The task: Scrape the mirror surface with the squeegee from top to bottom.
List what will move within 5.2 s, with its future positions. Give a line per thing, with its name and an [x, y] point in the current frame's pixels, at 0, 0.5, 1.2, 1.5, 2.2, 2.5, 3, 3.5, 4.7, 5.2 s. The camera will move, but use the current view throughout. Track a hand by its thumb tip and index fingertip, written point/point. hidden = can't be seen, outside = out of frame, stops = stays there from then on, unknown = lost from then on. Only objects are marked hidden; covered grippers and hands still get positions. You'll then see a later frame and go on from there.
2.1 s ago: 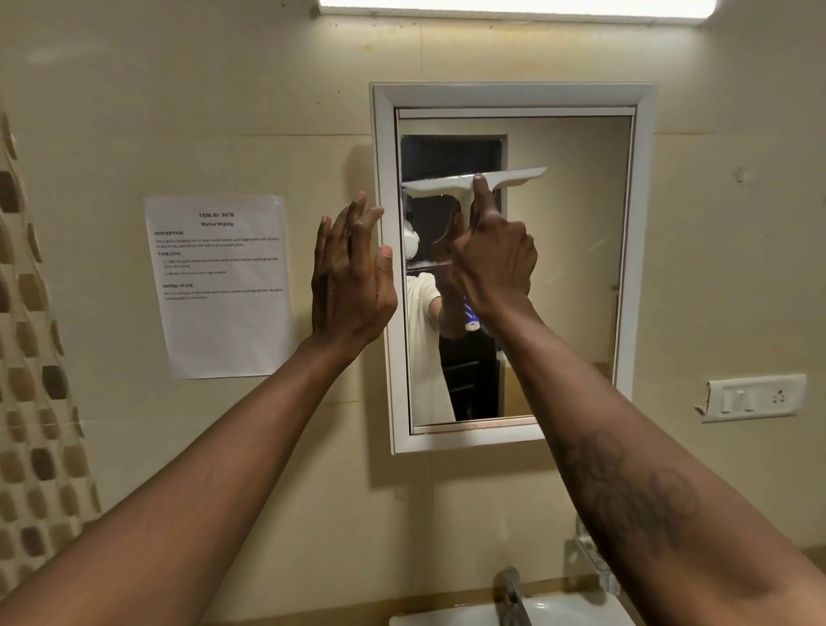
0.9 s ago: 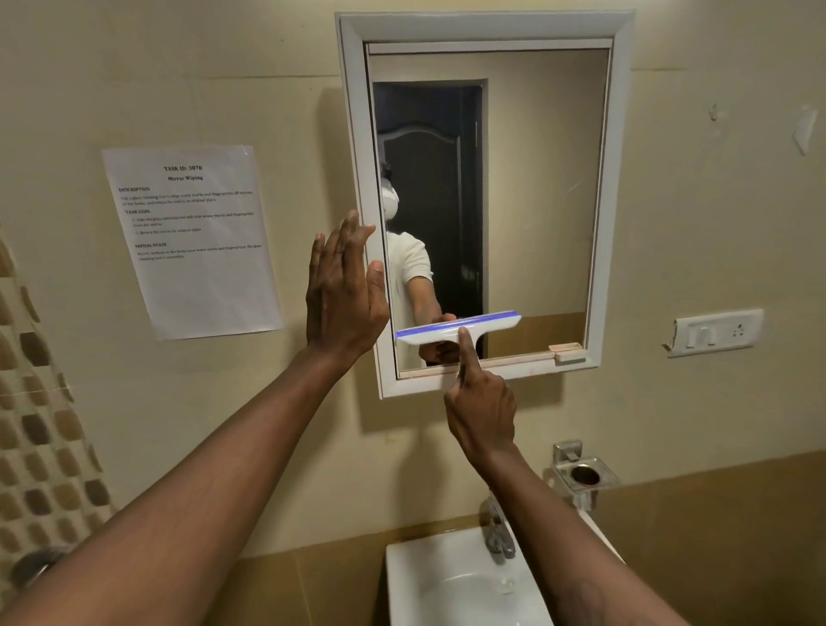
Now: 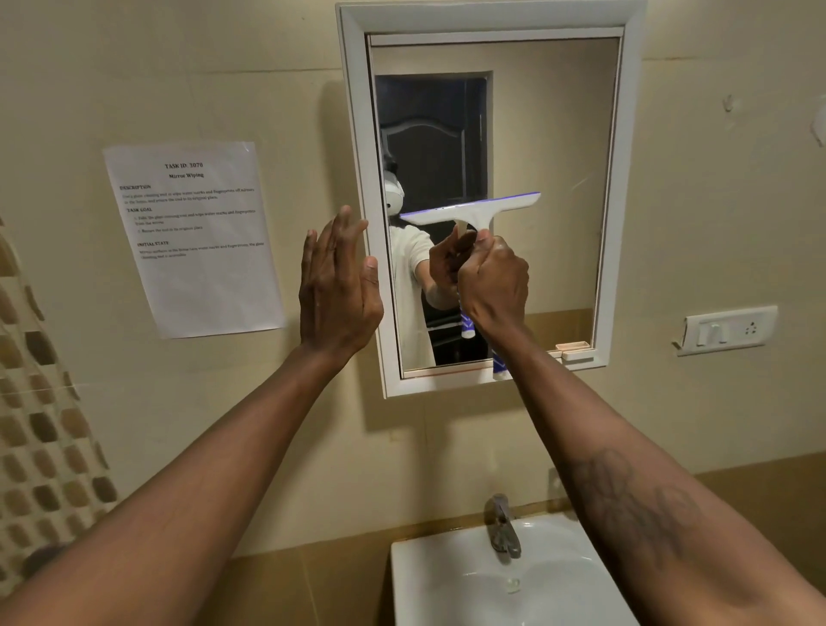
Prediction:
white and blue squeegee: [479, 221] [484, 328] [495, 227] [484, 108] [467, 88] [468, 55] [467, 63] [468, 146] [459, 166] [478, 246]
left hand: [364, 261]/[359, 221] [368, 284]/[364, 247] [393, 280]/[385, 249] [436, 272]/[421, 256] [451, 239]/[443, 217] [404, 188]/[397, 180] [399, 165]/[389, 142] [395, 177]/[384, 130] [363, 191]/[353, 153] [371, 221]/[361, 181]
right hand: [485, 231]/[472, 259] [488, 341]/[477, 361] [495, 243]/[477, 265] [488, 132]/[462, 158] [466, 133]/[441, 153] [475, 115]/[452, 137] [476, 105]/[450, 152] [465, 187]/[446, 211] [453, 204]/[439, 222] [485, 267]/[463, 289]

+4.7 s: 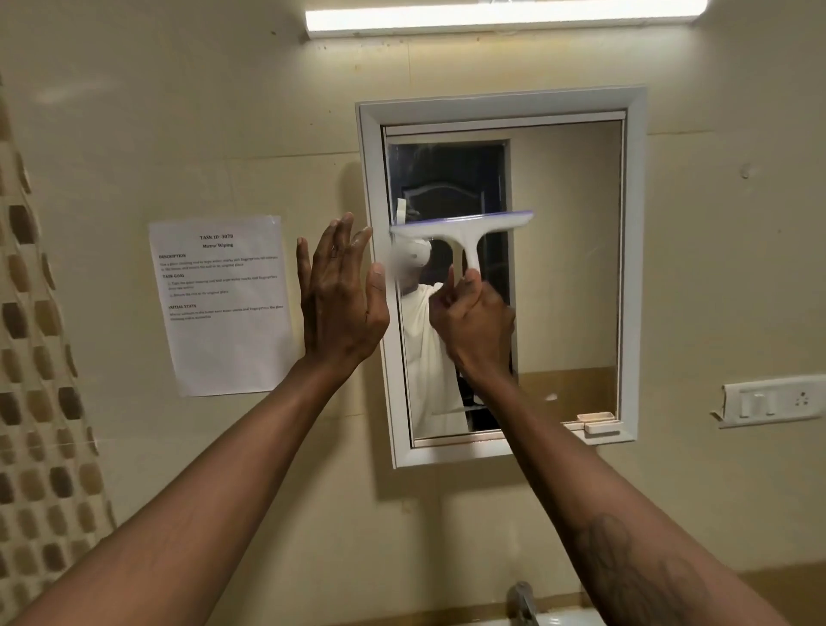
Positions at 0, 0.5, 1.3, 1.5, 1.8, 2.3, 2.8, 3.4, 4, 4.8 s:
white and blue squeegee: [469, 239] [488, 316] [471, 187] [475, 262] [473, 277] [478, 373] [476, 280] [476, 342] [487, 453] [504, 212]
left hand: [373, 265]/[365, 229] [379, 294]/[372, 256] [348, 288]/[342, 251] [353, 298]/[347, 261] [369, 308]/[364, 270] [366, 349]/[360, 313] [354, 358]/[349, 320] [348, 361]/[346, 326] [373, 397]/[371, 360] [359, 343]/[351, 306]
right hand: [462, 275]/[450, 290] [494, 339]/[474, 357] [472, 219]/[462, 242] [474, 298]/[469, 318] [474, 303]/[467, 323] [484, 416]/[480, 433] [485, 303]/[471, 334] [484, 375]/[480, 399] [493, 489]/[492, 505] [514, 233]/[494, 265]

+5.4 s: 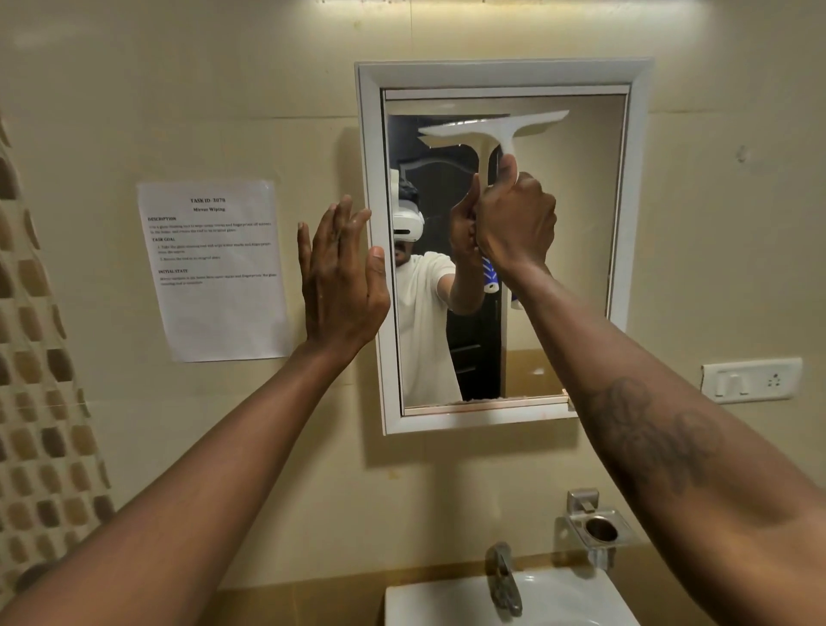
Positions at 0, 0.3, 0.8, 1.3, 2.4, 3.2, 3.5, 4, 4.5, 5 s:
white and blue squeegee: [503, 137] [504, 239] [499, 386] [492, 358] [468, 261] [447, 288] [439, 201] [441, 179] [510, 176] [563, 180]
left hand: [370, 250]/[363, 214] [391, 266]/[385, 233] [406, 316]/[402, 280] [392, 308]/[386, 270] [381, 268]/[372, 230] [377, 309]/[370, 265] [373, 231]/[360, 185] [372, 197]/[358, 148] [440, 210]/[425, 165] [455, 223]/[448, 181]
right hand: [505, 157]/[490, 178] [502, 274]/[492, 297] [507, 421]/[497, 441] [504, 378]/[489, 403] [468, 289]/[461, 306] [466, 312]/[483, 332] [462, 202]/[501, 226] [469, 173]/[510, 185] [537, 176]/[582, 200] [586, 188]/[596, 240]

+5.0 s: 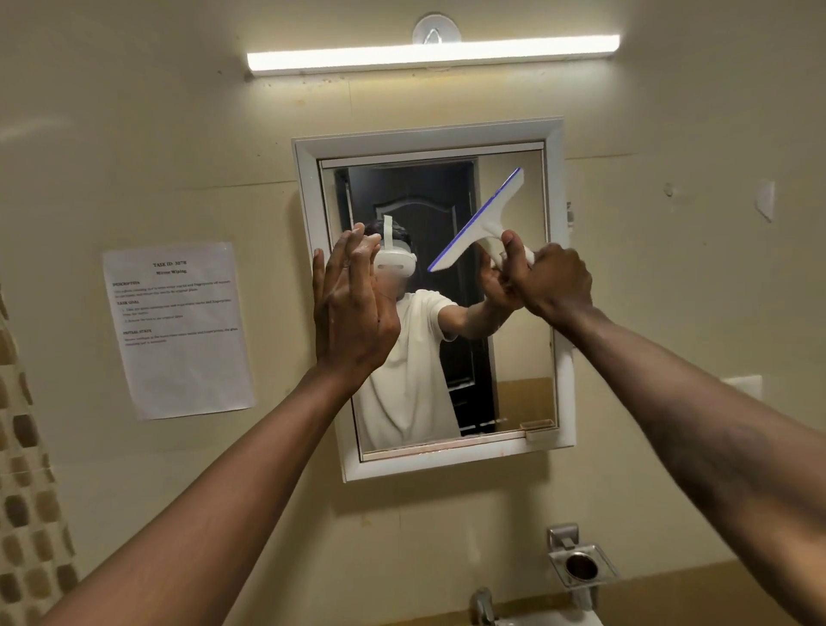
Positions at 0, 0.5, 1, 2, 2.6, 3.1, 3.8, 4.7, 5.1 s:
white and blue squeegee: [489, 228] [473, 295] [481, 417] [427, 194] [431, 272] [441, 383] [415, 388] [372, 237] [393, 230]
left hand: [383, 277]/[374, 240] [379, 294]/[373, 259] [365, 330]/[360, 295] [320, 287]/[304, 248] [330, 304]/[317, 271] [333, 338]/[324, 302] [324, 354]/[314, 317] [279, 273]/[257, 229] [293, 278]/[271, 232]
right hand: [508, 235]/[528, 280] [478, 313]/[468, 355] [488, 436]/[467, 479] [432, 211]/[421, 250] [428, 297]/[419, 322] [443, 417]/[431, 430] [430, 411]/[448, 451] [387, 232]/[441, 237] [413, 228]/[463, 240]

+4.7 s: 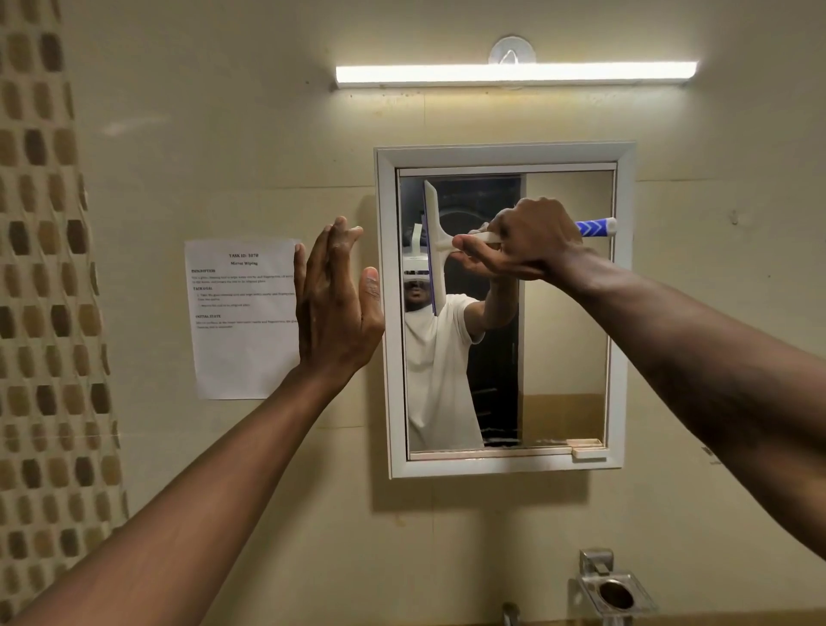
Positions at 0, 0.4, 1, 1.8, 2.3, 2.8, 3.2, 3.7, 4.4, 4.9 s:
white and blue squeegee: [444, 244] [463, 239] [507, 246] [442, 244] [500, 239] [557, 238] [566, 242] [560, 286] [558, 432] [555, 460]
left hand: [362, 272]/[347, 230] [374, 277]/[359, 233] [385, 286]/[378, 247] [364, 281]/[355, 244] [383, 280]/[375, 240] [421, 274]/[413, 240] [448, 286]/[443, 250] [449, 294]/[440, 262] [447, 397]/[447, 361] [441, 434]/[435, 397]
right hand: [463, 241]/[509, 249] [485, 239]/[529, 254] [525, 250]/[561, 273] [461, 241]/[509, 251] [519, 237]/[561, 255] [579, 238]/[616, 270] [583, 244]/[595, 289] [567, 297]/[549, 340] [566, 445]/[546, 486] [565, 466]/[558, 510]

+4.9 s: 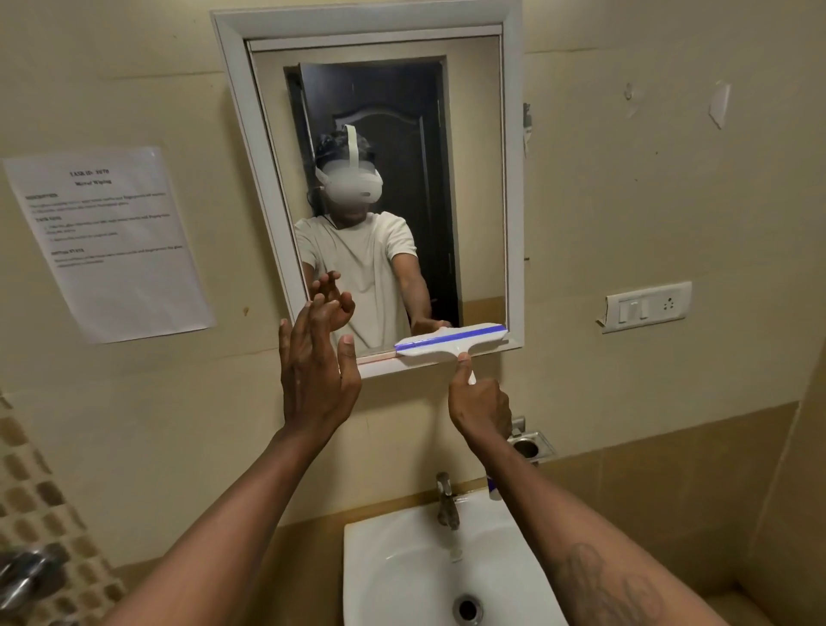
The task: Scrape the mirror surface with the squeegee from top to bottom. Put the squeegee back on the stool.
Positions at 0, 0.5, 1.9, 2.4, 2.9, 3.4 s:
white and blue squeegee: [460, 348] [399, 325] [424, 420] [483, 457] [604, 475] [663, 533]
left hand: [342, 339]/[333, 305] [305, 340]/[297, 307] [343, 430]/[334, 398] [414, 486]/[405, 454] [567, 519]/[548, 490] [648, 575]/[621, 552]
right hand: [466, 352]/[465, 391] [404, 340]/[394, 386] [430, 437]/[429, 477] [488, 480]/[494, 511] [620, 503]/[620, 521] [674, 551]/[674, 569]

